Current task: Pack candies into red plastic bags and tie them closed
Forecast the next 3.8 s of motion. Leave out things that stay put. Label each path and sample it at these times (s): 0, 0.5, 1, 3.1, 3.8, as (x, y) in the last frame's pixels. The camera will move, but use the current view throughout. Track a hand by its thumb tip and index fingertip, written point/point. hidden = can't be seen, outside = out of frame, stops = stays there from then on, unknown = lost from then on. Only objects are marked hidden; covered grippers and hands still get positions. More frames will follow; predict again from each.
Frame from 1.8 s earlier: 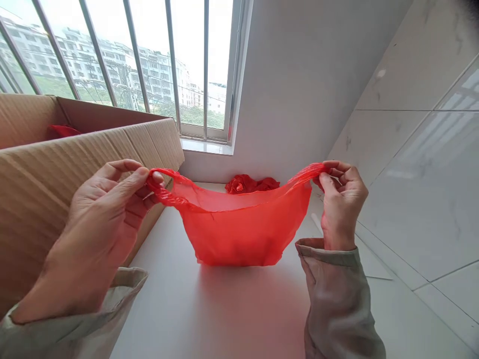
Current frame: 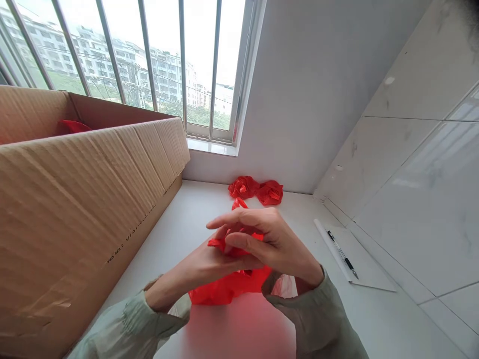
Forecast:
red plastic bag of candies: (231, 271) (237, 263) (235, 262) (235, 242) (230, 249)
left hand: (260, 259)/(255, 262) (232, 208)/(235, 255) (236, 211)/(230, 248) (176, 245)/(186, 255) (209, 240)/(195, 243)
right hand: (229, 233)/(207, 235) (253, 199)/(257, 204) (250, 198)/(256, 204) (268, 212)/(263, 212) (277, 219)/(265, 208)

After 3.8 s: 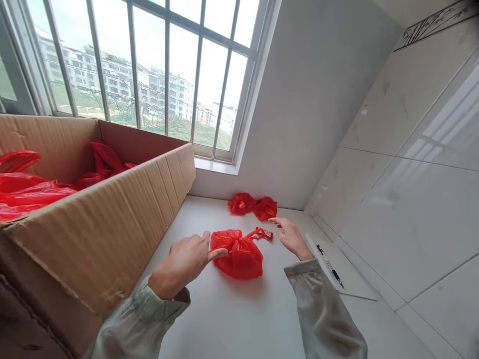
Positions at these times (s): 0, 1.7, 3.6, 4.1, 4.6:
red plastic bag of candies: (238, 256) (163, 112) hidden hidden hidden
red plastic bag of candies: (241, 204) (241, 204) (241, 204) (231, 235) (210, 260)
right hand: (275, 232)/(265, 222) (193, 114)/(205, 124) (233, 201)/(237, 200) (226, 234)/(225, 230) (227, 263)/(221, 252)

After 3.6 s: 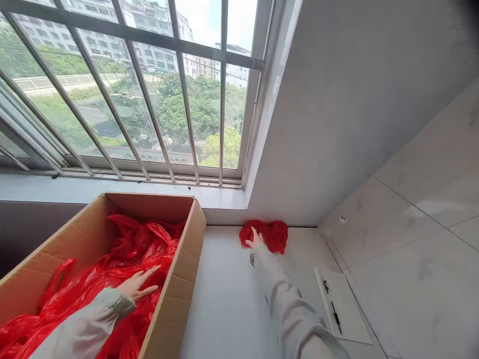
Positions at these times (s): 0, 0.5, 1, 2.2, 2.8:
red plastic bag of candies: (252, 233) (249, 274) (234, 314) (250, 346) (255, 340)
left hand: (165, 278)/(163, 272) (194, 295)/(201, 280) (229, 345)/(228, 337) (236, 338)/(235, 326) (228, 326)/(225, 323)
right hand: (248, 242)/(252, 236) (245, 282)/(244, 273) (248, 318)/(242, 302) (277, 355)/(266, 331) (289, 340)/(290, 344)

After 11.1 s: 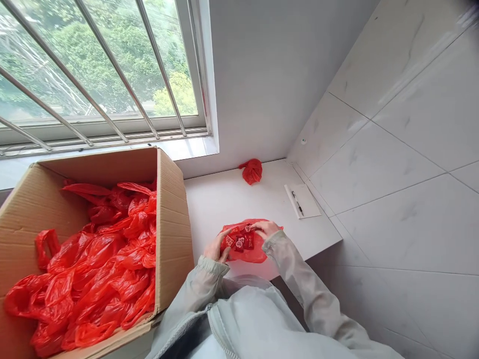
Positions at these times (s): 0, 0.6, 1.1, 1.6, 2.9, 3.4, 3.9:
red plastic bag of candies: hidden (248, 234) (258, 236) (256, 235) (258, 259) (254, 257) (259, 265)

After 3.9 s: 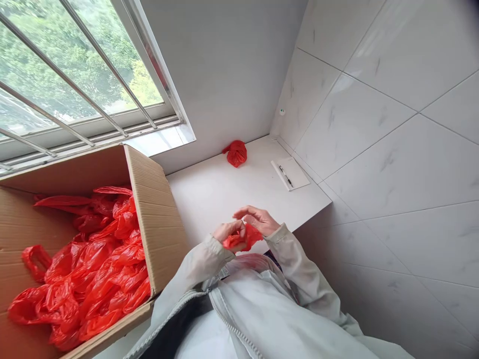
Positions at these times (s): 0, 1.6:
red plastic bag of candies: (243, 239) (233, 240)
left hand: (247, 241)/(239, 237) (225, 231)/(226, 226)
right hand: (245, 217)/(236, 219) (227, 228)/(231, 229)

